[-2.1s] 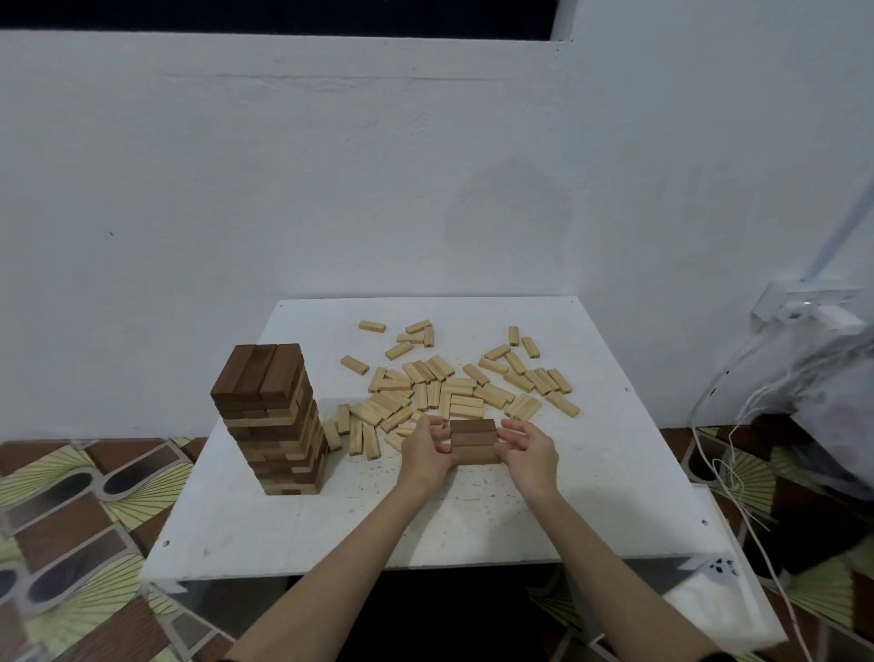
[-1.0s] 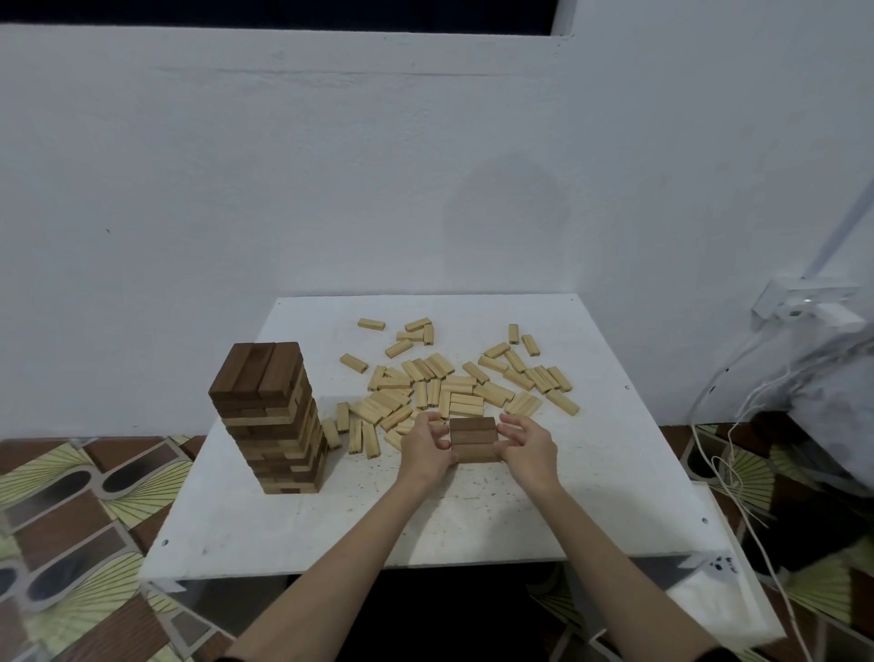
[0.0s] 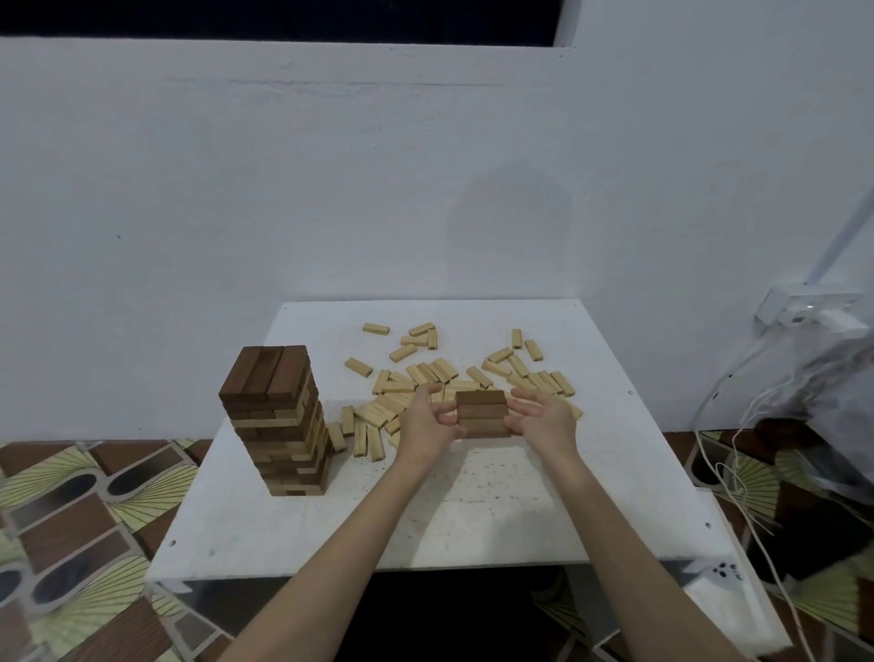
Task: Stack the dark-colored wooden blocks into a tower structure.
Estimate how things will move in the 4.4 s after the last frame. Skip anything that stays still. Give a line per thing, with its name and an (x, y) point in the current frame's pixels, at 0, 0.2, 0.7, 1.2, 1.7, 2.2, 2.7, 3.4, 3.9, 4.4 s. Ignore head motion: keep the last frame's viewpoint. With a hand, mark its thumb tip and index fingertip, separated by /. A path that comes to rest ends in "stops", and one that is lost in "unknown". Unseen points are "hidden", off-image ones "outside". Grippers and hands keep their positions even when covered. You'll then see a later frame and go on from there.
row of three dark wooden blocks: (482, 414) (478, 386) (373, 334) (274, 342) (263, 360) (263, 360) (258, 362) (252, 364) (263, 362) (269, 363)
left hand: (463, 434)/(442, 389) (456, 407)/(432, 361) (343, 358)/(315, 302) (237, 368)/(211, 306) (221, 385)/(209, 324) (191, 314)/(194, 312) (179, 340)/(247, 330) (216, 341)/(223, 306) (256, 406)/(269, 303) (259, 406)/(269, 305)
right hand: (507, 424)/(510, 395) (503, 395)/(508, 364) (405, 339)/(409, 304) (307, 350)/(316, 315) (291, 368)/(307, 330) (313, 311)/(331, 308) (266, 347)/(306, 335) (281, 316)/(330, 285) (267, 412)/(276, 295) (267, 412)/(272, 297)

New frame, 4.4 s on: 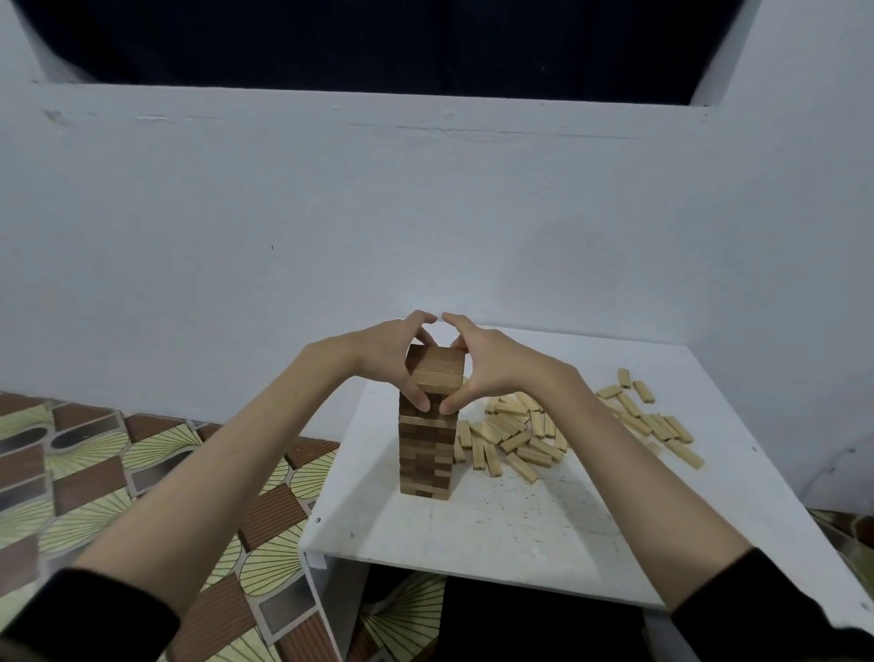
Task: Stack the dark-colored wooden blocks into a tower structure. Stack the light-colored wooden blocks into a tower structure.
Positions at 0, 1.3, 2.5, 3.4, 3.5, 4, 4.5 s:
row of three light wooden blocks: (533, 457) (533, 457) (538, 458) (567, 478) (569, 479) (591, 486) (699, 521)
left hand: (429, 405)/(434, 318) (495, 345)/(484, 309) (527, 461)/(536, 434) (571, 496)/(553, 450) (572, 497)/(553, 452) (586, 497)/(565, 457) (700, 536)/(671, 493)
right hand: (440, 412)/(442, 312) (508, 401)/(505, 323) (538, 482)/(545, 423) (594, 492)/(600, 451) (594, 493)/(600, 456) (618, 499)/(619, 470) (729, 533)/(737, 506)

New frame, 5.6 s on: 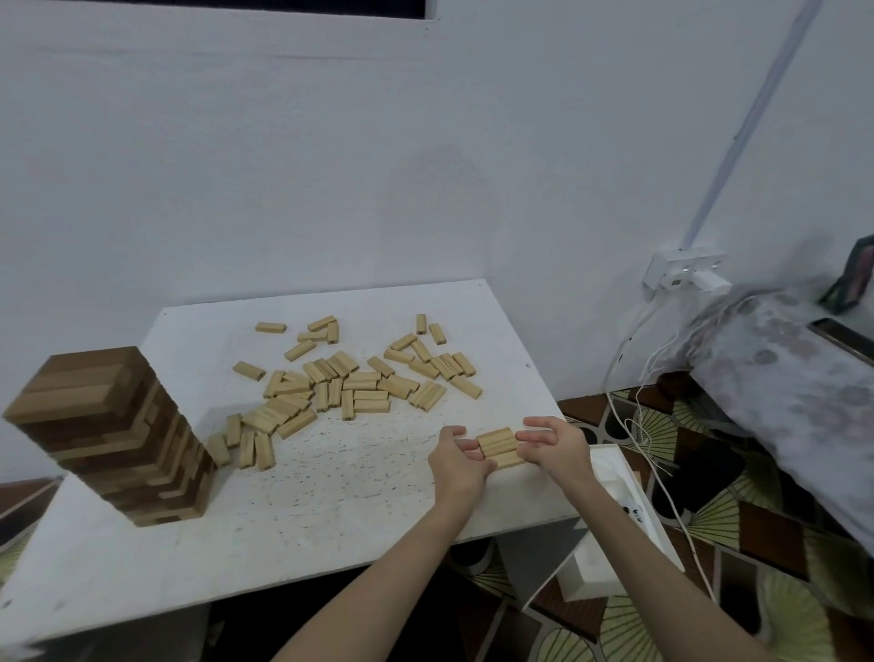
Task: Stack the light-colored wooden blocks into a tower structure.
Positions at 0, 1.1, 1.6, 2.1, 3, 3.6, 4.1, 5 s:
row of three light wooden blocks: (427, 396) (427, 396) (427, 396) (427, 396) (427, 396) (427, 407) (396, 442) (394, 444)
row of three light wooden blocks: (366, 401) (366, 401) (366, 401) (366, 401) (359, 403) (359, 408) (356, 410) (352, 416)
left hand: (494, 462)/(465, 432) (494, 458)/(466, 428) (495, 462)/(464, 426) (499, 446)/(466, 419) (404, 403)/(409, 394) (400, 404)/(402, 388) (383, 435)/(372, 409) (396, 462)/(382, 404)
right hand: (521, 453)/(523, 428) (517, 447)/(522, 423) (514, 453)/(518, 423) (516, 444)/(520, 419) (449, 407)/(443, 387) (450, 414)/(453, 390) (418, 444)/(411, 410) (392, 466)/(385, 399)

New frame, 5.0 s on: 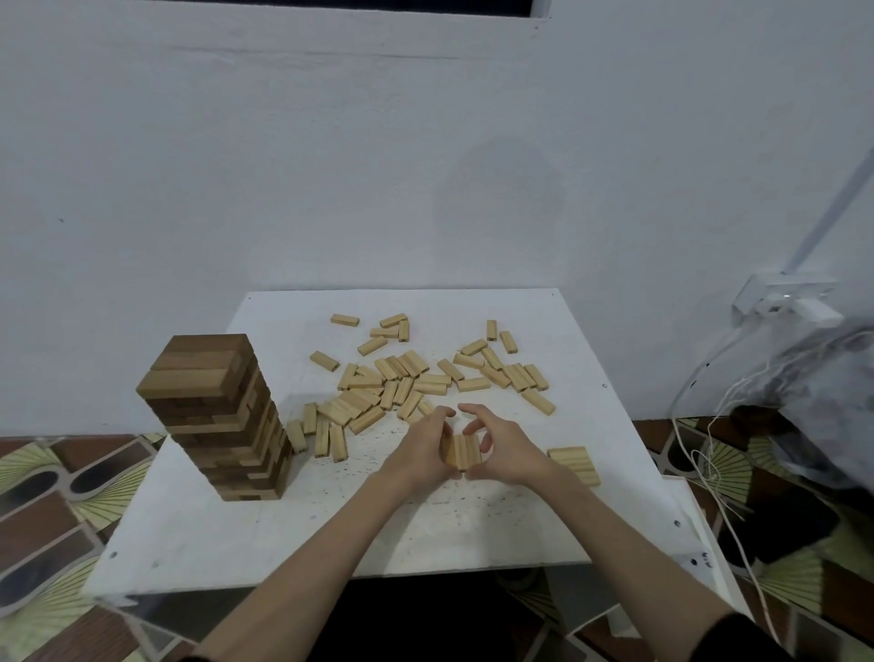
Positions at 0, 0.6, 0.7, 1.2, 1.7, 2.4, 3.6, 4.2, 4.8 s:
row of three light wooden blocks: (463, 452) (522, 444) (542, 445) (579, 459) stops
left hand: (467, 472)/(455, 411) (537, 465)/(511, 404) (557, 466)/(530, 406) (594, 478)/(561, 414) (589, 498)/(553, 416) (584, 493)/(550, 413) (585, 492)/(550, 415) (540, 389)/(528, 432) (551, 396)/(535, 428)
right hand: (463, 476)/(458, 406) (528, 466)/(520, 391) (543, 468)/(537, 391) (585, 480)/(574, 409) (586, 491)/(572, 409) (582, 494)/(566, 414) (585, 495)/(573, 413) (595, 396)/(605, 427) (594, 394)/(600, 425)

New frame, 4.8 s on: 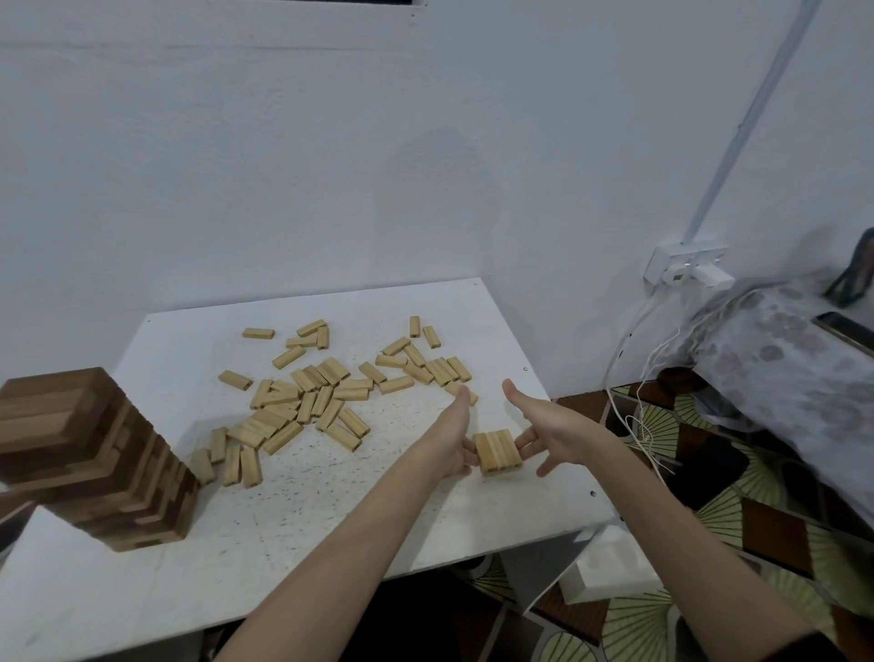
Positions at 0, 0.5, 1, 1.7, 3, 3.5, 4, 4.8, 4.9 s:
row of three light wooden blocks: (344, 426) (344, 426) (353, 423) (355, 430) (345, 451) stops
left hand: (463, 388)/(456, 421) (462, 386)/(459, 420) (349, 432)/(358, 430) (310, 435)/(316, 414) (336, 480)/(323, 414) (337, 472)/(319, 424) (329, 470)/(314, 436) stops
right hand: (503, 380)/(518, 409) (503, 380)/(516, 409) (414, 421)/(408, 413) (349, 443)/(372, 393) (373, 453)/(379, 406) (363, 461)/(375, 417) (365, 458)/(371, 423) stops

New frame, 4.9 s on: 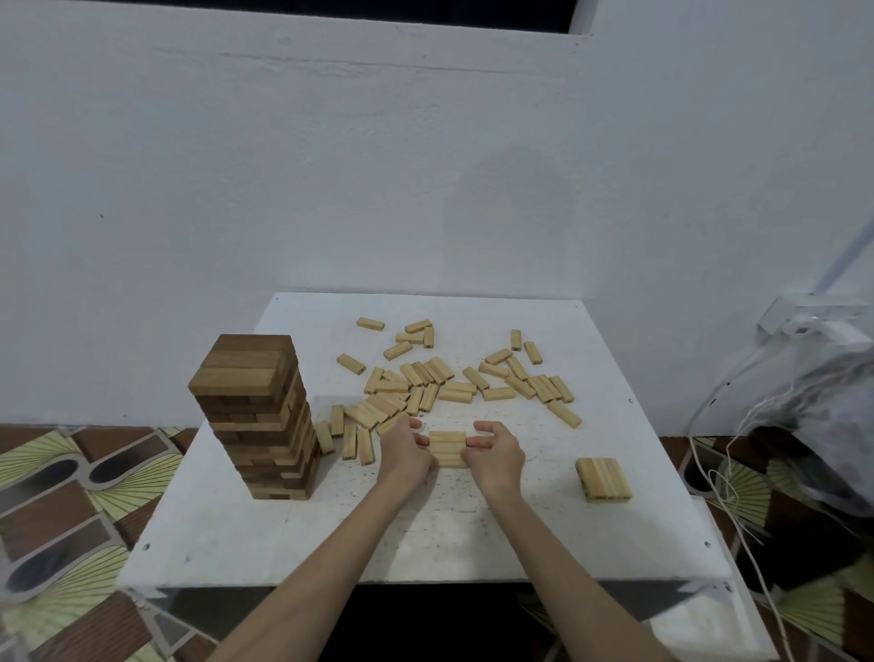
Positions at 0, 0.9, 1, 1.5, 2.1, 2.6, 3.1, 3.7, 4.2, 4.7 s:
row of three light wooden blocks: (448, 449) (566, 446) (582, 453) (609, 470) stops
left hand: (431, 459)/(419, 428) (547, 458)/(528, 428) (563, 464)/(543, 433) (594, 479)/(569, 448) (593, 486)/(566, 454) (601, 456)/(563, 404) (606, 513)/(584, 424) (609, 506)/(586, 422) (612, 501)/(587, 424) (621, 503)/(591, 423)
right hand: (471, 457)/(476, 427) (588, 453)/(592, 425) (600, 461)/(607, 433) (631, 482)/(634, 452) (629, 485)/(636, 455) (663, 473)/(642, 429) (621, 509)/(599, 405) (618, 500)/(597, 407) stops

